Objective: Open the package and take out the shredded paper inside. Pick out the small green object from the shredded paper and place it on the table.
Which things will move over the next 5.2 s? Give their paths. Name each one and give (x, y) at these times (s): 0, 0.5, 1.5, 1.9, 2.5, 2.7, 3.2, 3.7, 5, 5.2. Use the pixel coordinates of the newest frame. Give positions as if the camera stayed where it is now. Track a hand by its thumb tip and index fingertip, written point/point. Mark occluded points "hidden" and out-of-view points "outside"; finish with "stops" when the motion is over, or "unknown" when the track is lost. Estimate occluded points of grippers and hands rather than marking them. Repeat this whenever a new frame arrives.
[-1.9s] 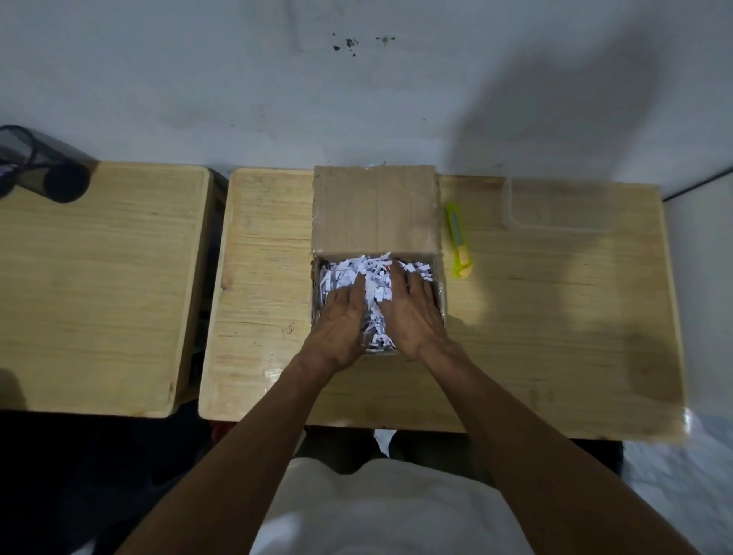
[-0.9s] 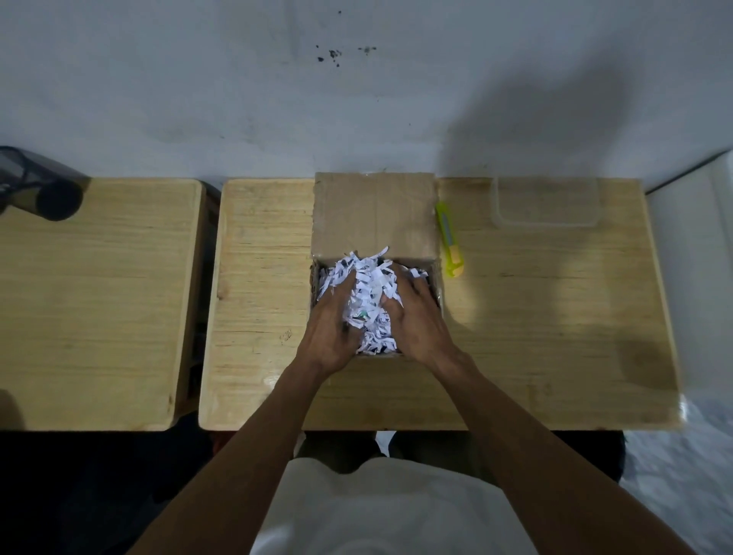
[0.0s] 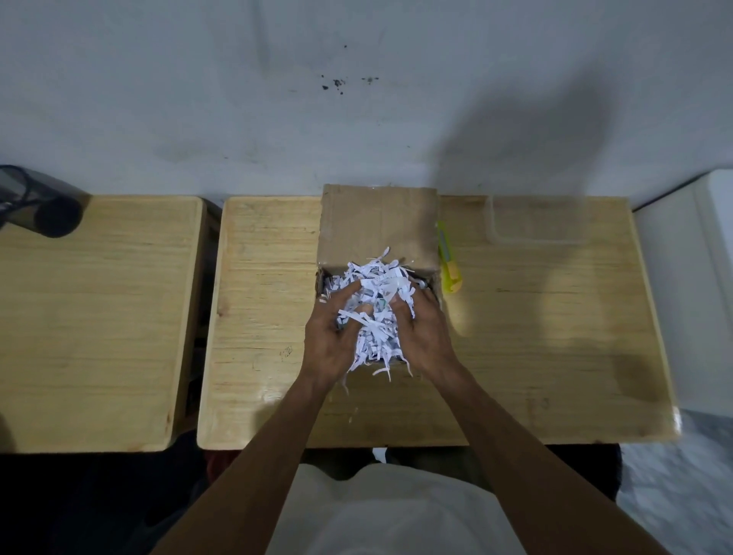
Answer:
bunch of white shredded paper: (376, 311) (376, 304) (393, 270) (499, 237) outside outside (614, 300) (547, 322) (549, 328) (551, 327)
left hand: (368, 305)/(362, 281) (357, 295)/(340, 267) (357, 253)/(343, 205) (442, 237)/(444, 168) outside/(722, 217) outside (581, 294)/(584, 252) (531, 330)/(525, 294) (524, 325)/(490, 298) (551, 338)/(503, 309)
right hand: (395, 296)/(392, 278) (394, 300)/(410, 261) (420, 254)/(446, 210) (546, 229)/(583, 177) outside outside (660, 296)/(672, 255) (574, 321)/(584, 289) (618, 324)/(608, 304) (613, 328)/(600, 307)

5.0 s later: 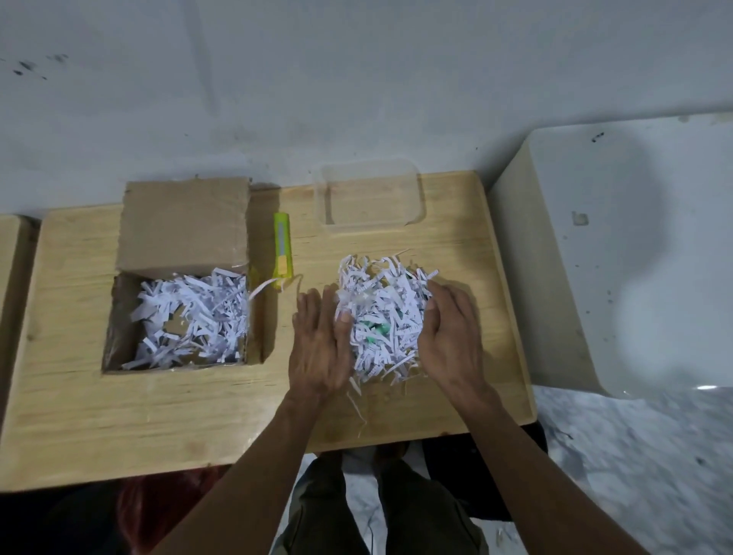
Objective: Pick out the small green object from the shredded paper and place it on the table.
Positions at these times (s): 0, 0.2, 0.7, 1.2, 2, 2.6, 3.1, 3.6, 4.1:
bunch of white shredded paper: (384, 315) (384, 313) (376, 316) (379, 317) (365, 324) (363, 328) (369, 325) stops
small green stapler: hidden hidden hidden hidden (396, 292) (398, 295) (397, 289) (422, 298) (463, 227)
left hand: (342, 314)/(325, 289) (359, 325)/(333, 299) (324, 332)/(320, 299) (328, 324)/(322, 296) (315, 331)/(304, 302) stops
right hand: (435, 301)/(431, 281) (433, 307)/(428, 286) (424, 308)/(422, 290) (420, 305)/(417, 288) (418, 290)/(399, 270) (402, 302)/(403, 290) (397, 298)/(399, 281) (414, 280)/(425, 266) (452, 223)/(468, 220)

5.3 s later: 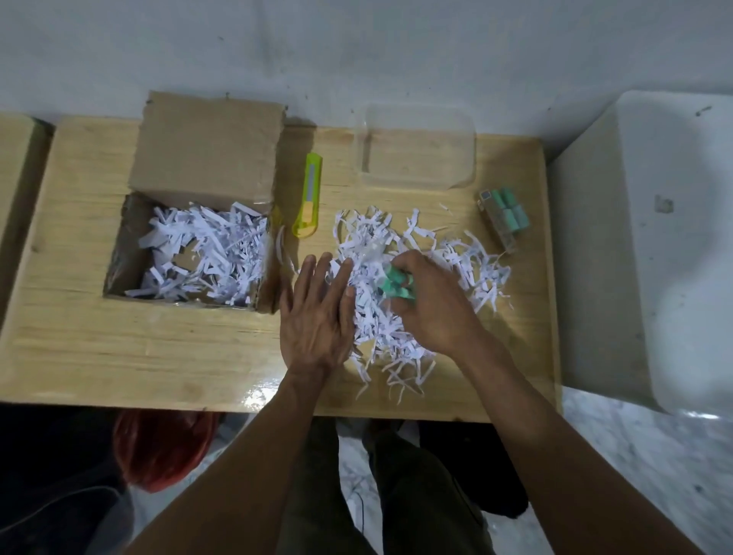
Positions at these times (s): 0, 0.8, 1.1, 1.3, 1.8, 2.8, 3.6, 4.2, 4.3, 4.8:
bunch of white shredded paper: (380, 292) (380, 292) (380, 292) (380, 292) (380, 292) (380, 292) (402, 291) (389, 297) (387, 303) (383, 306)
small green stapler: (397, 284) (435, 260) (458, 270) (479, 295) (491, 285) (453, 283) (502, 270) (467, 214) (462, 215) (463, 219)
left hand: (346, 289)/(341, 261) (346, 291)/(340, 264) (343, 289)/(339, 264) (342, 290)/(340, 265) (338, 293)/(335, 266) (340, 289)/(339, 265) (397, 283)/(394, 282) (373, 318)/(368, 282) (366, 324)/(365, 287) (365, 319)/(369, 284)
right hand: (393, 295)/(392, 268) (422, 269)/(440, 236) (428, 284)/(443, 255) (465, 293)/(474, 281) (469, 290)/(502, 268) (425, 280)/(434, 250) (484, 274)/(498, 245) (467, 227)/(474, 209) (464, 227)/(472, 214) (460, 237)/(476, 220)

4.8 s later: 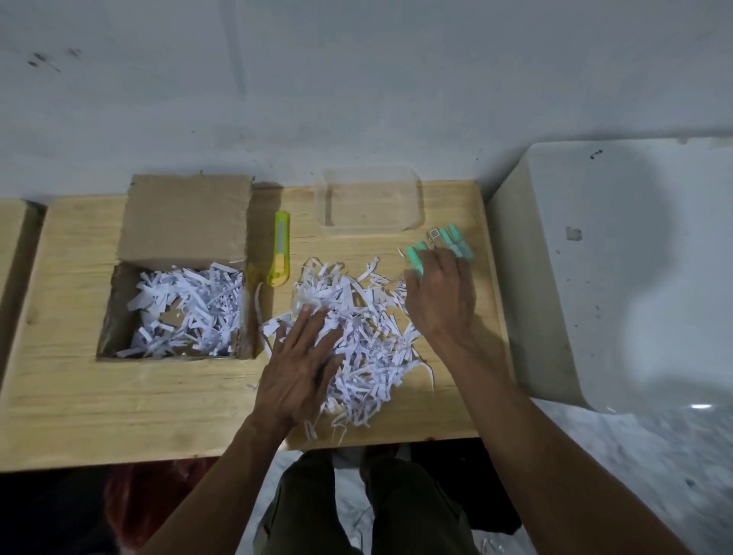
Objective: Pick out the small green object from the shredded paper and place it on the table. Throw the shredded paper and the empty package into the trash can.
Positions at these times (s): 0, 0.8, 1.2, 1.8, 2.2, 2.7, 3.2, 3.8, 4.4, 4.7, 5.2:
bunch of white shredded paper: (355, 341) (353, 337) (358, 337) (348, 338) (347, 340) (380, 337) (553, 502) (500, 487) (469, 451) stops
left hand: (337, 355)/(339, 323) (330, 353)/(318, 311) (350, 351)/(337, 305) (334, 327)/(330, 305) (327, 314)/(329, 296) (368, 305)/(378, 268) (651, 554)/(634, 480) (543, 489)/(536, 465) (508, 456)/(501, 436) (557, 504)/(546, 472) (475, 470)/(467, 421)
right hand: (412, 275)/(425, 259) (362, 366)/(400, 306) (370, 357)/(411, 302) (369, 352)/(372, 321) (374, 349)/(378, 315) (415, 347)/(446, 309) outside (560, 524)/(560, 513) (519, 486)/(529, 488) (578, 530)/(591, 526) (570, 474)/(591, 447)

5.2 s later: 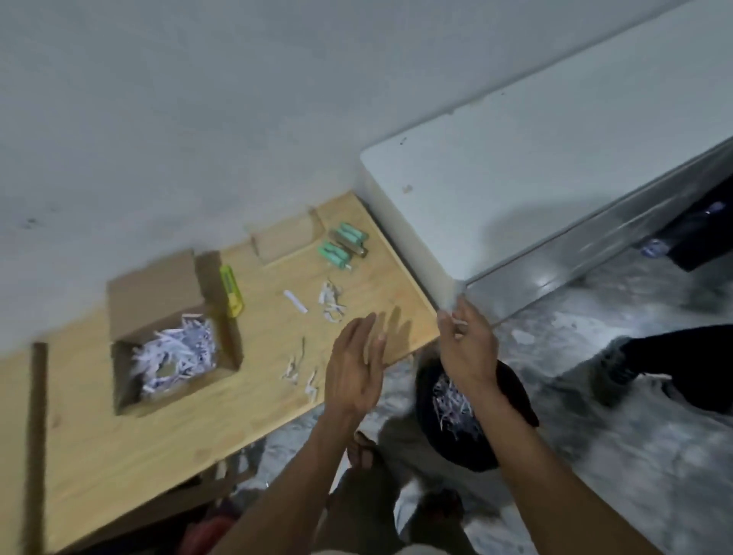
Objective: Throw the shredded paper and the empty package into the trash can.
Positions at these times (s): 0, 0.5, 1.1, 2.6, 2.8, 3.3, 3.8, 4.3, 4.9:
small handful of paper scraps: (330, 301) (330, 301) (331, 295) (311, 321) (312, 336) (314, 334) (413, 319) hidden hidden
left hand: (379, 334)/(374, 316) (327, 359)/(297, 347) (308, 326)/(285, 308) (294, 316)/(292, 312) (298, 316)/(293, 327) (304, 323)/(293, 336) (402, 296)/(397, 317) (514, 374)/(514, 375) (494, 385)/(490, 362)
right hand: (443, 313)/(457, 297) (324, 312)/(346, 280) (322, 295)/(341, 278) (307, 313)/(312, 301) (312, 314)/(321, 318) (330, 311)/(330, 312) (448, 312)/(446, 317) (535, 397)/(538, 397) (506, 399)/(527, 406)

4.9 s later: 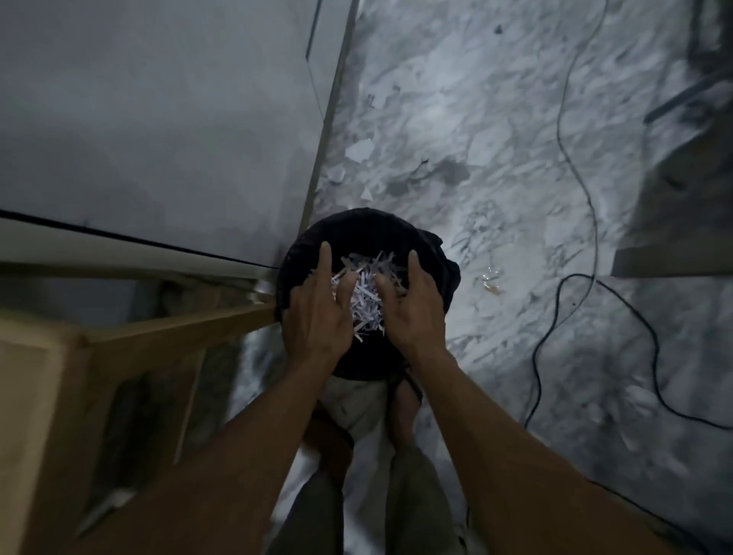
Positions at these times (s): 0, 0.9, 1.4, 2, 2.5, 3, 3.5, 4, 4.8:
cardboard box with shipping label: outside outside outside outside outside outside outside outside (395, 392)

